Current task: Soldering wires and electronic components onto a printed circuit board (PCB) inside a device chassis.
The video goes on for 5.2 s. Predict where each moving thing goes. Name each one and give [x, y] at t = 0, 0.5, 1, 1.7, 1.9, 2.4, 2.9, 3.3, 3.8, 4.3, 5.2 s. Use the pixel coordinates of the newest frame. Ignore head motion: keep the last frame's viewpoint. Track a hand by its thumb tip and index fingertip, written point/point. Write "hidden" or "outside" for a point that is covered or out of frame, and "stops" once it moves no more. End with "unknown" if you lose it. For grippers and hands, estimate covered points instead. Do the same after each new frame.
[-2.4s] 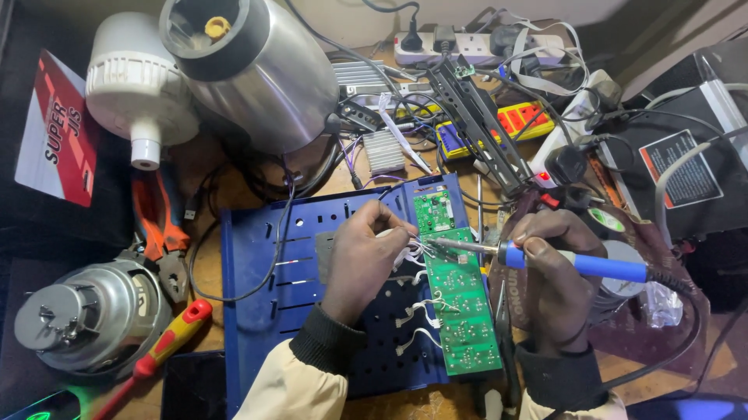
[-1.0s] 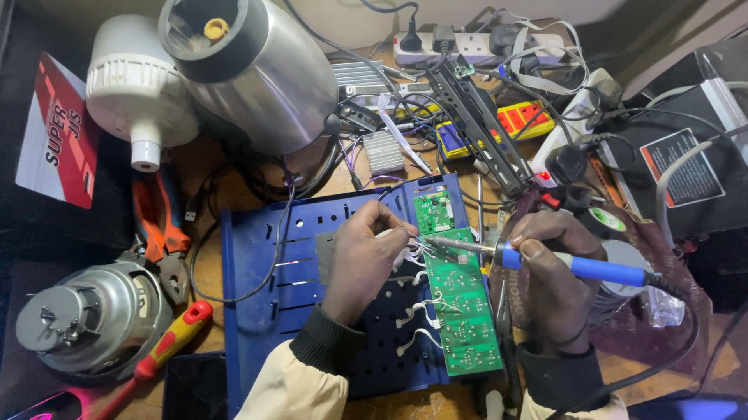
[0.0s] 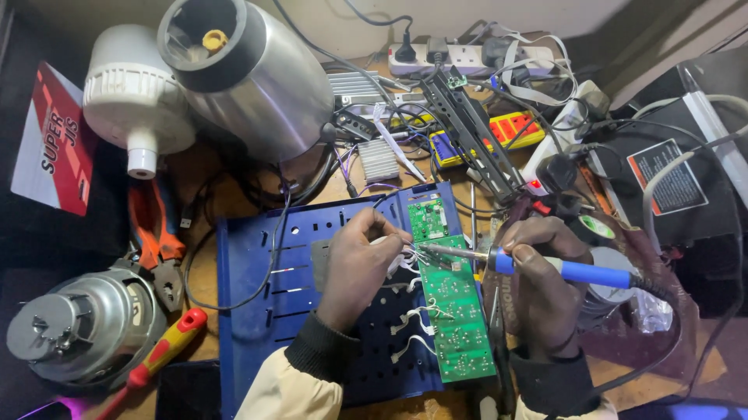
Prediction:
right hand: [518, 252]/[515, 252] [521, 253]/[514, 252] [522, 254]/[515, 252] [529, 252]/[519, 249] [527, 252]/[520, 250] [523, 254]/[516, 251] [522, 257]/[517, 254] [537, 252]/[528, 247] [524, 255]/[515, 250] stops

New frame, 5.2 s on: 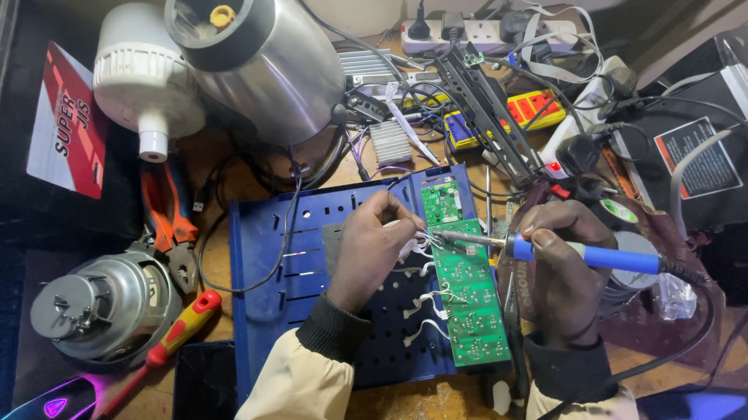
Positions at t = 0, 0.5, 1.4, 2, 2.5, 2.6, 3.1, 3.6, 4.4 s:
blue-handled soldering iron: [546, 251] [554, 248] [556, 247] [557, 245] [557, 243] [558, 243] [558, 243] [559, 241] [555, 246]
right hand: [541, 237]/[534, 235] [550, 238]/[539, 235] [554, 237]/[547, 234] [556, 229]/[548, 232] [555, 224]/[546, 229] [555, 224]/[546, 230] [554, 227]/[546, 229] [560, 224]/[549, 224] [553, 228]/[543, 226]

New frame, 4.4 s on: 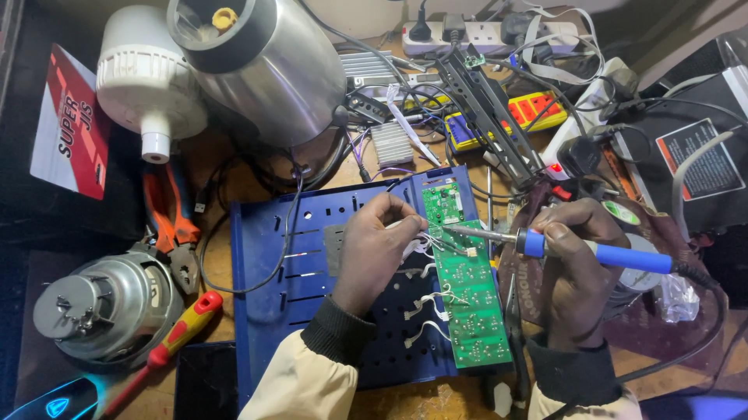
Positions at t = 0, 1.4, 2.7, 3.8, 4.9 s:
blue-handled soldering iron: [556, 247] [564, 210] [588, 251] [566, 260] [558, 262]
left hand: [420, 220]/[416, 224] [413, 223]/[418, 217] [410, 232]/[415, 234] [416, 250]/[416, 257] [413, 252]/[415, 255]
right hand: [555, 230]/[544, 228] [590, 202]/[569, 188] [599, 251]/[593, 240] [560, 262]/[556, 249] [551, 268]/[550, 251]

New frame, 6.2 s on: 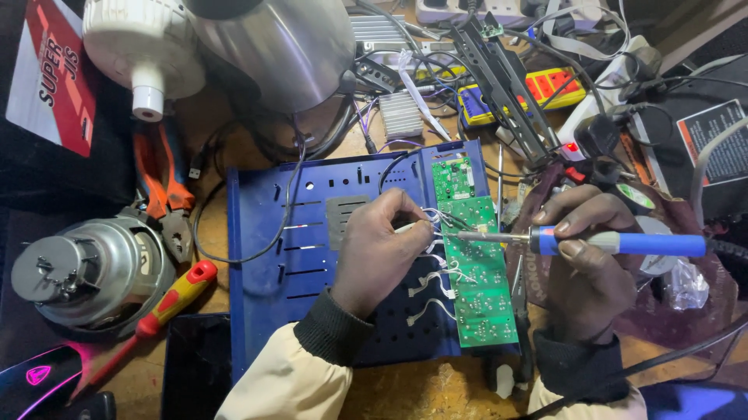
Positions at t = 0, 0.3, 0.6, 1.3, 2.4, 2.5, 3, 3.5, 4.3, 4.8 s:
right hand: [572, 253]/[561, 236] [573, 250]/[565, 233] [572, 248]/[563, 236] [587, 247]/[576, 232] [580, 246]/[569, 231] [580, 246]/[569, 231] [575, 248]/[567, 232] [588, 244]/[580, 232] [578, 244]/[568, 229] [574, 244]/[566, 233]

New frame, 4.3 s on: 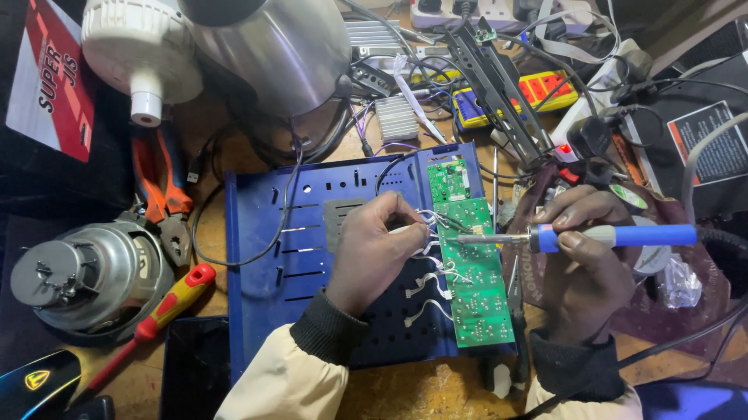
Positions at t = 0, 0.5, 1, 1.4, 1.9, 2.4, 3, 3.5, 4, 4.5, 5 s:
blue-handled soldering iron: [572, 237] [569, 238] [568, 238] [593, 237] [586, 237] [605, 243] [603, 243] [601, 243] [602, 241] [612, 247] [609, 246]
left hand: [421, 230]/[420, 232] [420, 230]/[421, 232] [420, 231]/[421, 232] [420, 230]/[421, 233] [420, 230]/[419, 232] [420, 230]/[421, 232] [421, 231]/[419, 232] [421, 230]/[420, 232] [422, 231]/[421, 233] [443, 245]/[444, 249] [451, 246]/[452, 250]
right hand: [570, 242]/[561, 228] [567, 243]/[559, 232] [567, 245]/[558, 233] [597, 243]/[588, 235] [588, 242]/[579, 230] [611, 245]/[647, 190] [614, 245]/[669, 165] [610, 245]/[615, 232] [605, 243]/[598, 238] [613, 252]/[609, 243] [619, 247]/[608, 253]

